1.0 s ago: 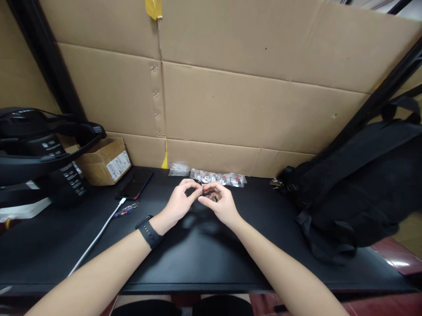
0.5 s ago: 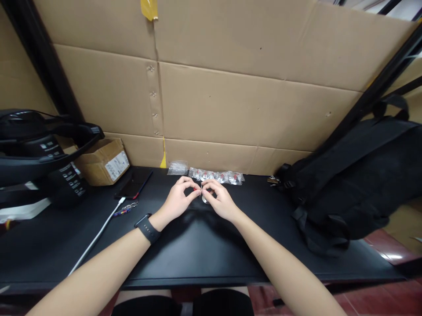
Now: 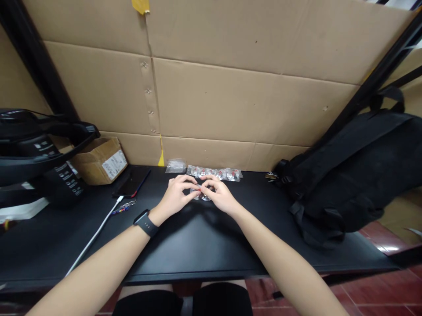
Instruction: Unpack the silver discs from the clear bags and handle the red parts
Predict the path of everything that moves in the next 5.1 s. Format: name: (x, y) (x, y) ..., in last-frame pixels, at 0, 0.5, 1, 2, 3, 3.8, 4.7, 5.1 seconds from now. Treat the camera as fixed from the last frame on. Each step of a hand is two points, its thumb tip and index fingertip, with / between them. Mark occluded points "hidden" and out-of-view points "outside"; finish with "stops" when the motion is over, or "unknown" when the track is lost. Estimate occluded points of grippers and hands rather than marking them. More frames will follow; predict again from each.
silver disc: (202, 193) (206, 196) (206, 196) (197, 188) (203, 184) (208, 181) (221, 176) (219, 178)
silver disc: hidden (218, 189) (218, 192) (199, 188) (205, 184) (210, 181) (223, 176) (221, 178)
red pin: (200, 190) (206, 191) (206, 191) (193, 187) (198, 184) (203, 182) (216, 176) (217, 177)
small clear plastic bag: (175, 166) (175, 166) (175, 166) (175, 166) (175, 166) (176, 167) (208, 199) (206, 197)
left hand: (200, 193)/(200, 192) (182, 187)/(181, 186) (186, 194)/(185, 197) (197, 188)/(194, 183) (177, 183)/(178, 178) (166, 178)/(170, 172) (202, 212)/(213, 195) (201, 217)/(201, 214)
right hand: (200, 188)/(201, 193) (215, 194)/(212, 185) (217, 196)/(212, 187) (200, 188)/(201, 189) (201, 195)/(203, 180) (207, 190)/(207, 177) (220, 180)/(222, 174) (217, 183)/(218, 176)

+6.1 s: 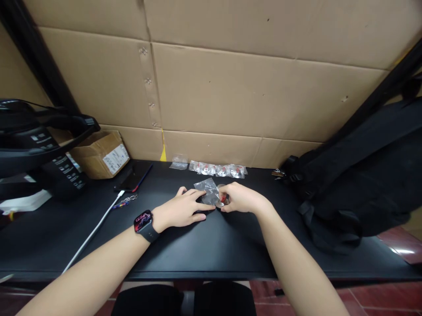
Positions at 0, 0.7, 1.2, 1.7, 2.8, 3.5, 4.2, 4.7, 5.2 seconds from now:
silver disc: (222, 199) (211, 186) (206, 188) (207, 189) (200, 185) (208, 175) (212, 179) stops
silver disc: (224, 199) (212, 186) (207, 188) (209, 189) (201, 186) (209, 175) (213, 179) stops
silver disc: (223, 188) (223, 188) (223, 188) (223, 188) (223, 188) (223, 188) (221, 189) (213, 195) (213, 193)
red pin: (224, 198) (211, 184) (208, 188) hidden hidden (210, 175) (214, 177) stops
small clear plastic bag: (208, 192) (209, 192) (206, 196) (207, 188) (200, 186) (207, 175) (211, 179) stops
left hand: (205, 216)/(215, 209) (203, 217)/(215, 209) (191, 199)/(201, 195) (198, 192)/(196, 194) (198, 195)/(198, 187) (193, 179)/(190, 185) (187, 192)/(186, 193) (189, 186)/(188, 187) (189, 186)/(191, 188)
right hand: (225, 210)/(224, 205) (212, 192)/(209, 185) (215, 190)/(212, 186) (216, 192)/(215, 193) (207, 188)/(202, 182) (213, 179)/(212, 170) (223, 196)/(220, 186) (215, 205)/(210, 191) (214, 203)/(209, 192)

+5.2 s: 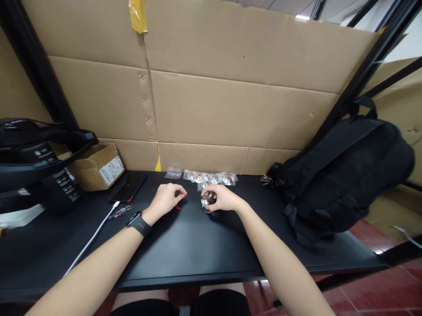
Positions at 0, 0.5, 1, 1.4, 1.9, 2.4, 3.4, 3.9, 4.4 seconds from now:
silver disc: (206, 200) (193, 190) (192, 190) (192, 188) (195, 195) (191, 204) stops
silver disc: (206, 209) (206, 209) (206, 209) (206, 209) (206, 209) (207, 207) (211, 206) (197, 188) (192, 190)
red pin: (183, 195) (189, 190) (189, 190) (192, 191) (195, 195) (194, 202) stops
red pin: (178, 208) hidden hidden hidden hidden (175, 204) (187, 192) (191, 190) (190, 191)
left hand: (184, 195)/(186, 196) (193, 191)/(189, 183) (194, 190)/(189, 185) (193, 190)/(187, 186) (195, 196)/(196, 188) (181, 210)/(180, 206) (185, 192)/(186, 192) (190, 191)/(188, 183) (194, 192)/(189, 184)
right hand: (208, 209)/(203, 199) (192, 201)/(195, 188) (190, 200)/(195, 190) (195, 191)/(195, 193) (197, 196)/(197, 199) (209, 215)/(205, 201) (217, 215)/(206, 205) (199, 199)/(198, 185) (194, 202)/(193, 186)

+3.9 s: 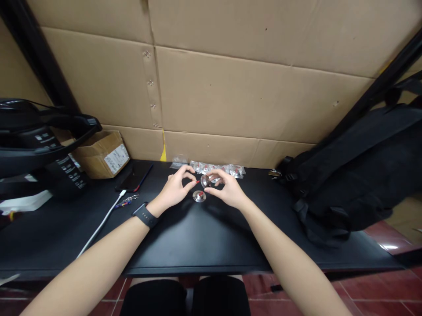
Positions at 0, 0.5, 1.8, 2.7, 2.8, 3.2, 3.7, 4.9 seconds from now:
silver disc: (199, 197) (199, 197) (199, 197) (199, 197) (199, 197) (199, 197) (199, 197) (194, 184)
red pin: (201, 194) (201, 194) (201, 194) (201, 194) (201, 194) (201, 194) hidden (189, 180)
red pin: (198, 182) (197, 183) (196, 181) (196, 180) (196, 181) (197, 182) (203, 186) (209, 182)
left hand: (197, 183)/(195, 174) (201, 184)/(196, 176) (198, 184)/(199, 176) (197, 184)/(196, 185) (196, 184)/(197, 186) (198, 184)/(197, 184) (200, 188)/(202, 179) (192, 183)/(195, 181)
right hand: (206, 192)/(206, 177) (201, 194)/(201, 178) (199, 192)/(202, 178) (198, 195)/(203, 176) (198, 195)/(203, 177) (204, 184)/(202, 189) (204, 185)/(205, 193) (204, 184)/(205, 187)

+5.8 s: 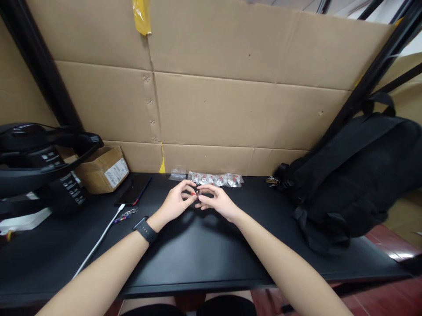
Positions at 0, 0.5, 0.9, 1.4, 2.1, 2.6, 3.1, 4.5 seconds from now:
silver disc: (198, 193) (201, 192) (203, 191) (206, 193) (211, 203) (211, 206) (209, 202) (204, 197)
silver disc: (200, 193) (203, 192) (205, 191) (208, 193) (212, 203) (213, 207) (211, 203) (204, 197)
red pin: (194, 193) (196, 195) (199, 195) (203, 196) hidden hidden hidden (204, 197)
red pin: (205, 193) (208, 192) (210, 191) (213, 193) (216, 202) (215, 207) (211, 201) hidden
small clear plastic bag: (179, 174) (179, 174) (176, 180) (184, 186) (203, 200) (201, 197) (201, 199) (200, 202)
left hand: (197, 196)/(196, 187) (179, 192)/(180, 182) (182, 194)/(183, 187) (186, 205)/(189, 197) (197, 228)/(205, 214) (196, 228)/(207, 215) (195, 230)/(206, 218) (192, 236)/(207, 219)
right hand: (199, 198)/(197, 190) (200, 203)/(200, 187) (202, 203)/(201, 188) (204, 204)/(202, 191) (209, 211)/(203, 203) (212, 218)/(210, 208) (207, 215)/(206, 201) (205, 203)/(203, 195)

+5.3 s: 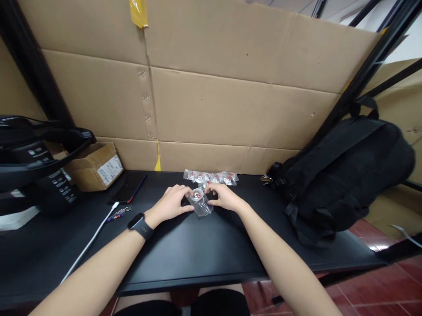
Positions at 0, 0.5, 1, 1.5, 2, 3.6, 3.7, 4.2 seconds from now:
silver disc: (197, 196) (196, 194) (195, 195) (194, 193) (195, 195) (208, 199) (218, 195) (220, 185)
silver disc: (198, 196) (197, 194) (195, 195) (194, 193) (195, 195) (209, 199) (218, 195) (221, 185)
small clear plastic bag: (200, 203) (196, 194) (194, 195) (194, 193) (195, 195) (208, 199) (218, 195) (220, 185)
left hand: (192, 207)/(192, 198) (192, 201)/(190, 201) (186, 196)/(183, 201) (186, 198)/(191, 189) (189, 194)/(189, 185) (185, 198)/(188, 199) (185, 199)/(188, 200) (183, 197)/(186, 192)
right hand: (208, 202)/(205, 195) (204, 198)/(206, 200) (204, 198)/(198, 192) (202, 195)/(198, 188) (203, 195)/(200, 187) (218, 205)/(213, 205) (222, 203)/(217, 203) (221, 191)/(217, 188)

